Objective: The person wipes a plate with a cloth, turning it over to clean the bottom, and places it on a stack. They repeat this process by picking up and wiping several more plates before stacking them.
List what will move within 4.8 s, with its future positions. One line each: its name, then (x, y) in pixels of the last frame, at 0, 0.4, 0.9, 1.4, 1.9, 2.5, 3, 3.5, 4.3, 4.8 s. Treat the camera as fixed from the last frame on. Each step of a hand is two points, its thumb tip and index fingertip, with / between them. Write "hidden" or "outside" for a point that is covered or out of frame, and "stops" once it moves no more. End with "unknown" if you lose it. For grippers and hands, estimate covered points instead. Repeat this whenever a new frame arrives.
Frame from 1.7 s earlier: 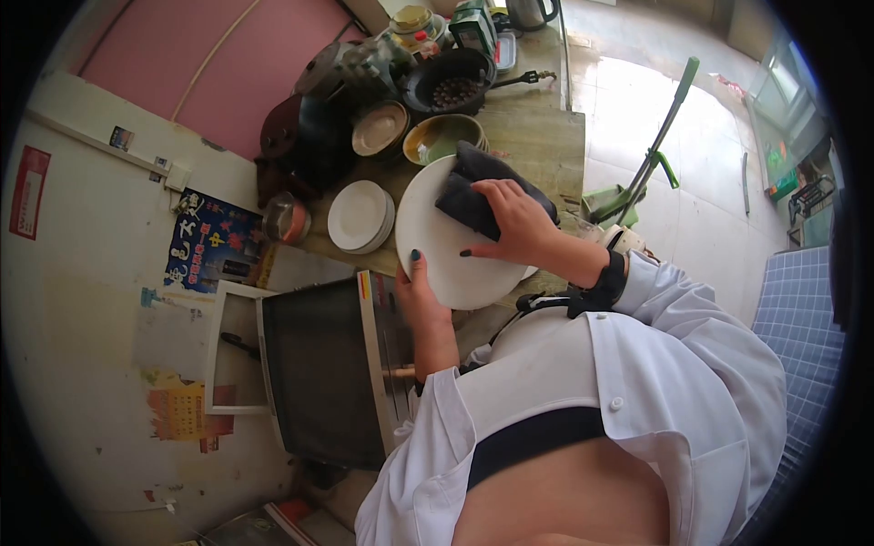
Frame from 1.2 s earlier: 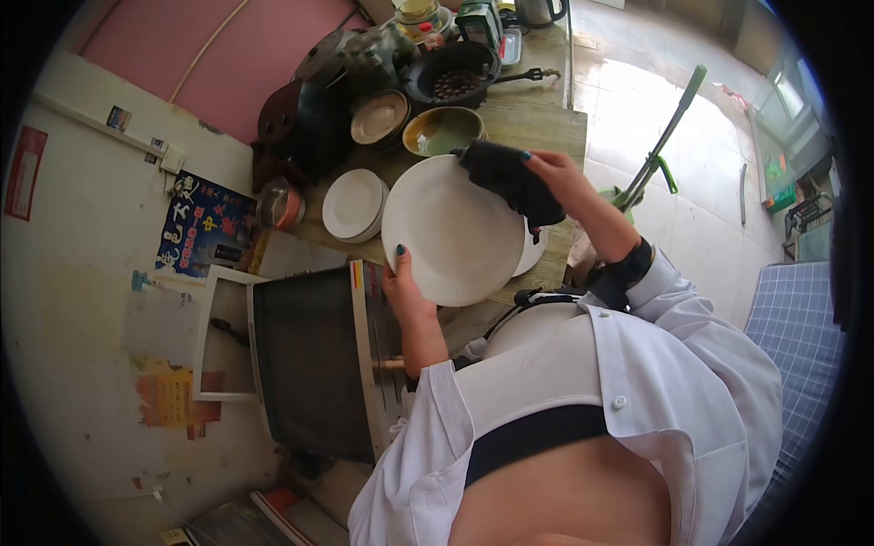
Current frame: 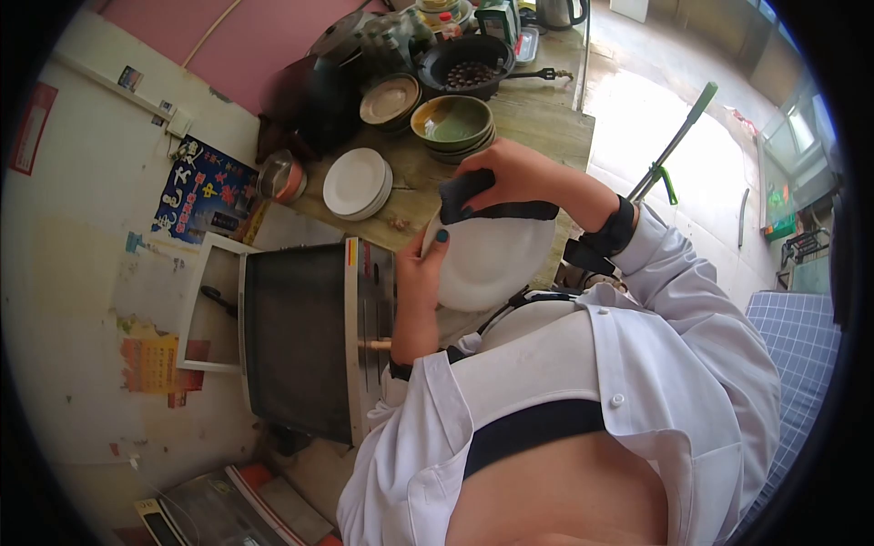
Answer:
white plate: (489, 251) (430, 199) (407, 137) (401, 129) (423, 124) (430, 215) (429, 263) (400, 161) (399, 132) (418, 153)
dark grey cloth: (478, 199) (501, 174) (476, 190) (502, 134) (533, 134) (532, 153) (509, 222) (517, 160) (497, 171) (524, 145)
left hand: (452, 229)/(453, 219) (378, 212)/(384, 200) (356, 201)/(362, 167) (347, 169)/(333, 148) (345, 172)/(357, 145) (399, 216)/(380, 185) (363, 220)/(344, 213) (324, 219)/(299, 186) (338, 193)/(348, 159) (345, 180)/(346, 161)
right hand: (483, 204)/(467, 176) (492, 140)/(483, 141) (477, 156)/(466, 153) (490, 123)/(483, 110) (516, 120)/(510, 111) (523, 177)/(509, 150) (537, 240)/(515, 247) (507, 151)/(504, 124) (480, 145)/(477, 132) (509, 122)/(502, 117)

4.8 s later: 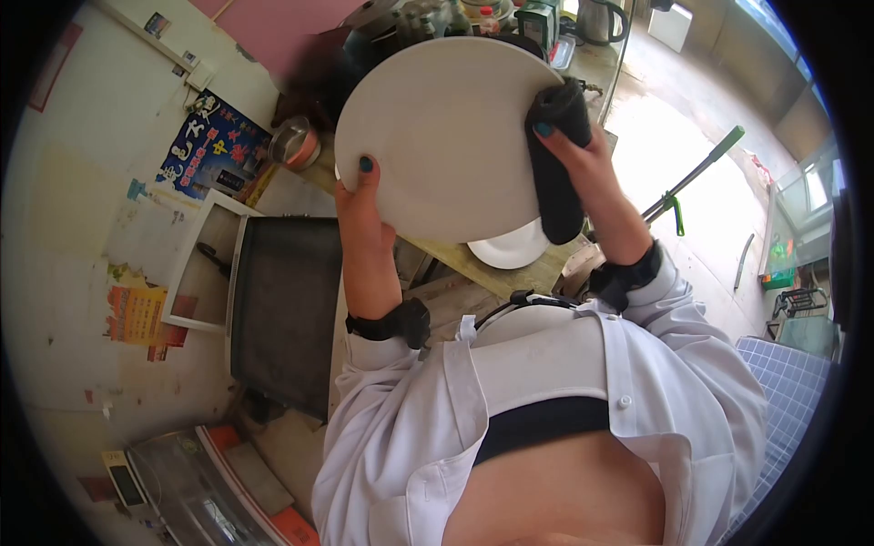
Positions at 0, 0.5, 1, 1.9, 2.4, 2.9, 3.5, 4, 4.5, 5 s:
white plate: (451, 141) (472, 167) (444, 157) (474, 175) (427, 154) (434, 165) (423, 182) (452, 183) (426, 174) (354, 190)
dark grey cloth: (557, 153) (550, 140) (492, 211) (514, 154) (529, 189) (507, 173) (507, 143) (465, 219) (529, 217) (588, 263)
left hand: (373, 155)/(373, 137) (396, 198)/(424, 166) (369, 204)/(401, 174) (414, 206)/(436, 182) (360, 201)/(382, 164) (373, 202)/(394, 171) (372, 213)/(391, 188) (388, 219)/(415, 195) (371, 206)/(390, 181) (330, 210)/(337, 197)
right hand: (547, 127)/(540, 121) (554, 123)/(560, 87) (478, 265)/(440, 231) (503, 144)/(492, 100) (518, 196)/(507, 182) (505, 155)/(500, 155) (525, 82)/(499, 99) (438, 212)/(442, 217) (514, 219)/(522, 222) (597, 224)/(592, 229)

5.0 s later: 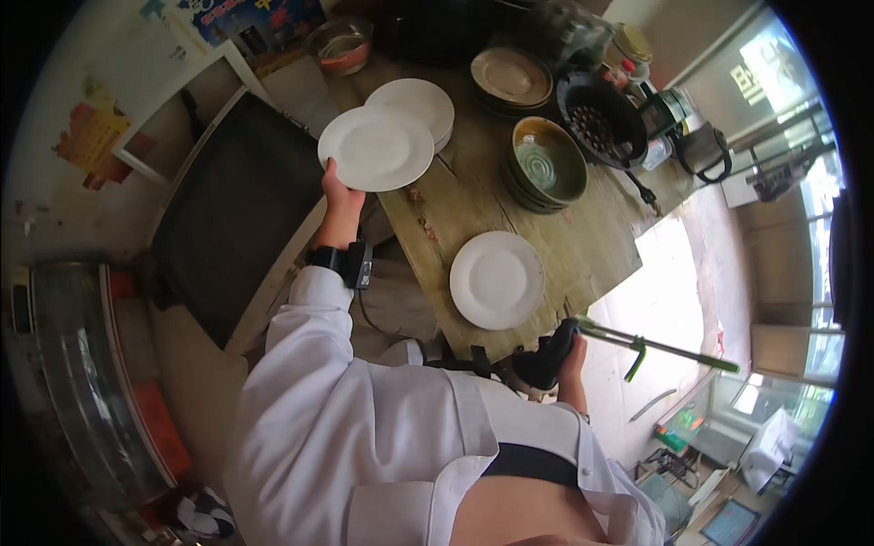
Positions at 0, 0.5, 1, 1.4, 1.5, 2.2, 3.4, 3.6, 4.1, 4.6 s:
white plate: (377, 147) (406, 107) (407, 108) (405, 112) (405, 113) (406, 121) stops
dark grey cloth: (545, 358) (545, 342) (544, 323) (546, 324) (546, 325) (549, 325) (529, 291) (436, 280) (381, 346) (389, 390)
white plate with stained base: (497, 280) (497, 280) (497, 280) (497, 280) (497, 280) (496, 276) (397, 292) (401, 325) (364, 370) (345, 405)
left hand: (336, 152)/(352, 140) (372, 114)/(384, 107) (385, 117)/(383, 125) (388, 122)/(379, 137) (386, 125)/(378, 140) (473, 266)/(457, 249) (358, 278)/(364, 269) (371, 308)/(376, 296) (362, 356)/(367, 342) (319, 398)/(325, 384)
right hand: (577, 333)/(568, 331) (569, 312)/(566, 317) (568, 290)/(560, 297) (571, 291)/(564, 297) (571, 293)/(566, 300) (584, 305)/(567, 299) (572, 309)/(563, 243) (460, 288)/(465, 226) (389, 357)/(389, 326) (395, 389)/(396, 366)

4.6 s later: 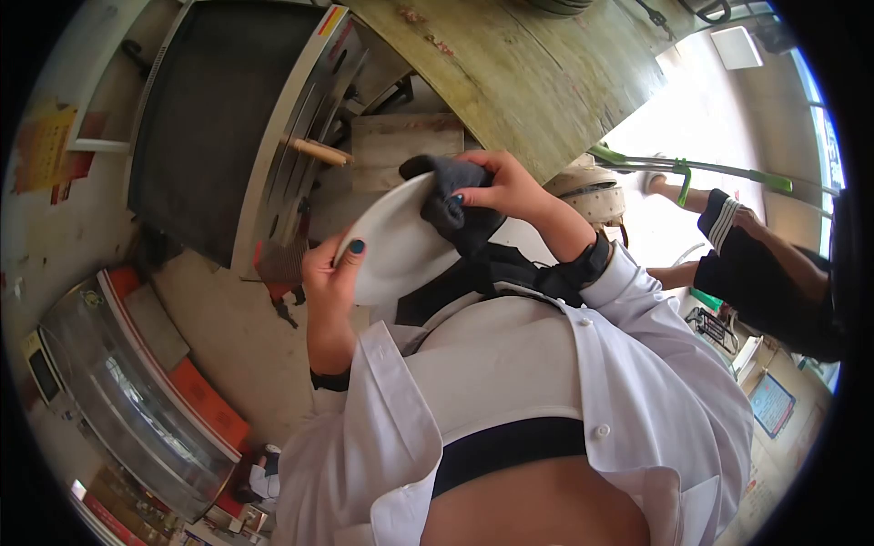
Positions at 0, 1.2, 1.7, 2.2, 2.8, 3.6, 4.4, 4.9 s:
dark grey cloth: (455, 201) (637, 315) (485, 144) (606, 108) (594, 294) (626, 444) (398, 375) (569, 160)
white plate with stained base: (399, 240) (377, 272) (315, 55) (553, 48) (546, 285) (628, 415) (278, 357) (341, 176)
left hand: (361, 234)/(364, 218) (261, 221)/(216, 146) (203, 134)/(239, 92) (359, 11)/(393, 3) (431, 211)/(398, 140) (551, 481)/(553, 441) (238, 445)/(220, 374) (247, 334)/(206, 234)
right hand: (464, 194)/(455, 167) (653, 331)/(669, 250) (475, 180)/(476, 134) (600, 140)/(611, 107) (582, 321)/(601, 284) (651, 449)/(666, 411) (369, 362)/(373, 352) (590, 120)/(556, 61)

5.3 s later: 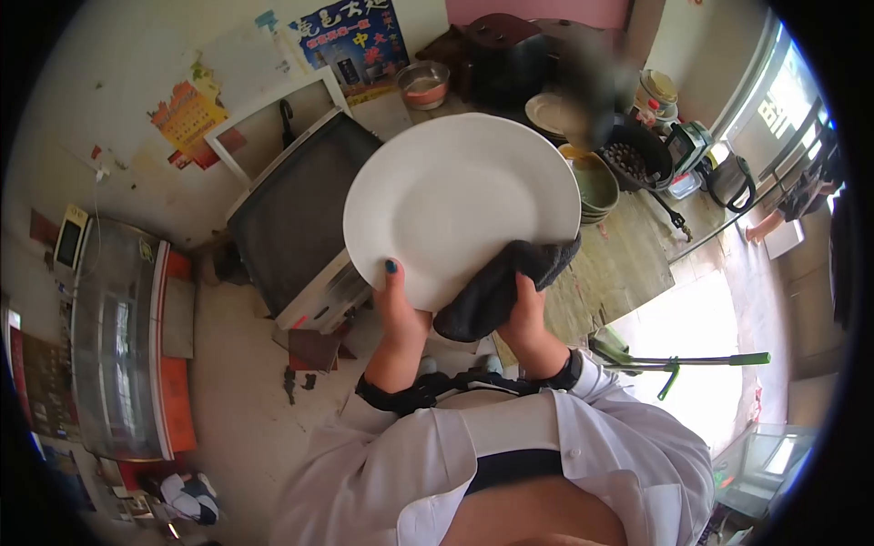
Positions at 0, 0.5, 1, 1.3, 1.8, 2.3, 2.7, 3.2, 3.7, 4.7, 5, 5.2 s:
dark grey cloth: (503, 287) (494, 278) (458, 272) (460, 276) (460, 265) (441, 271) (389, 275) (370, 311) (378, 216) (436, 250) (405, 226) (384, 249)
white plate with stained base: (462, 213) (396, 280) (379, 237) (380, 243) (379, 239) (366, 236) (337, 228) (311, 230) (338, 245) (320, 232) (340, 235) (339, 228)
left hand: (394, 257)/(404, 230) (350, 211)/(350, 200) (345, 263)/(333, 228) (305, 251)/(337, 223) (323, 286)/(343, 242) (330, 302)/(337, 248) (317, 307)/(320, 249) (294, 302)/(301, 258) (305, 319)/(311, 267) (292, 307)/(292, 253) (304, 310)/(308, 253) (313, 307)/(315, 253)
right hand: (529, 260)/(523, 241) (491, 283)/(484, 279) (460, 283)/(438, 287) (467, 282)/(439, 285) (486, 283)/(444, 234) (478, 285)/(437, 235) (431, 294)/(387, 253) (408, 310)/(365, 292) (406, 219)/(383, 192) (450, 240)/(442, 216) (415, 235)/(412, 204) (398, 265)/(398, 236)

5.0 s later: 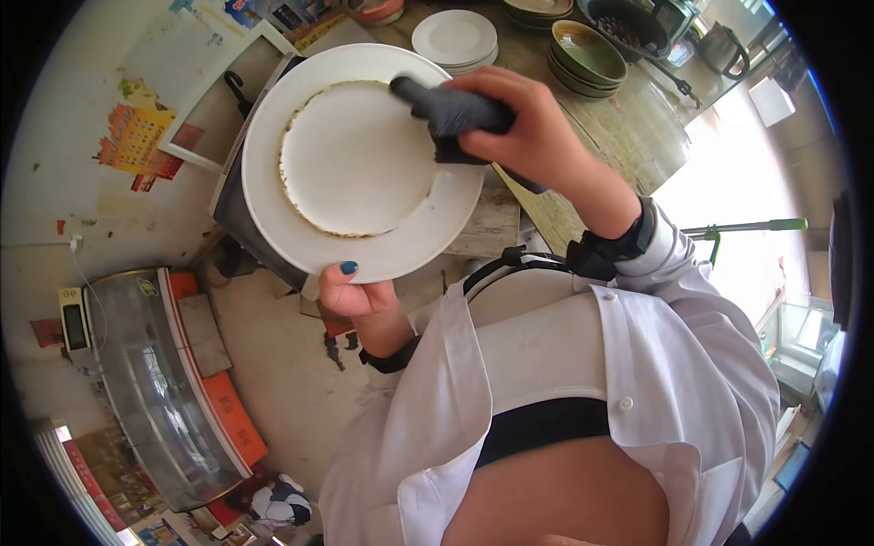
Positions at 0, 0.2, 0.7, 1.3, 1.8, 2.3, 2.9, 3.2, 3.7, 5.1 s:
dark grey cloth: (457, 119) (437, 157) (487, 160) (421, 222) (478, 266) (497, 38) (416, 172) (444, 94) (419, 152) (431, 152)
white plate with stained base: (362, 162) (357, 155) (363, 136) (349, 135) (374, 129) (424, 119) (442, 130) (452, 127) (434, 125) (442, 115)
left hand: (348, 275)/(326, 202) (357, 266)/(335, 198) (354, 261)/(343, 179) (377, 252)/(384, 196) (368, 247)/(384, 174) (413, 250)/(400, 168) (442, 244)/(438, 173) (446, 244)/(444, 174) (439, 250)/(425, 177) (447, 247)/(432, 169)
right hand: (475, 127)/(459, 89) (462, 172)/(453, 134) (500, 179)/(498, 122) (454, 246)/(437, 193) (508, 284)/(477, 238) (507, 44)/(501, 12) (467, 174)/(417, 134) (488, 103)/(455, 62) (463, 154)/(440, 113) (475, 147)/(442, 111)

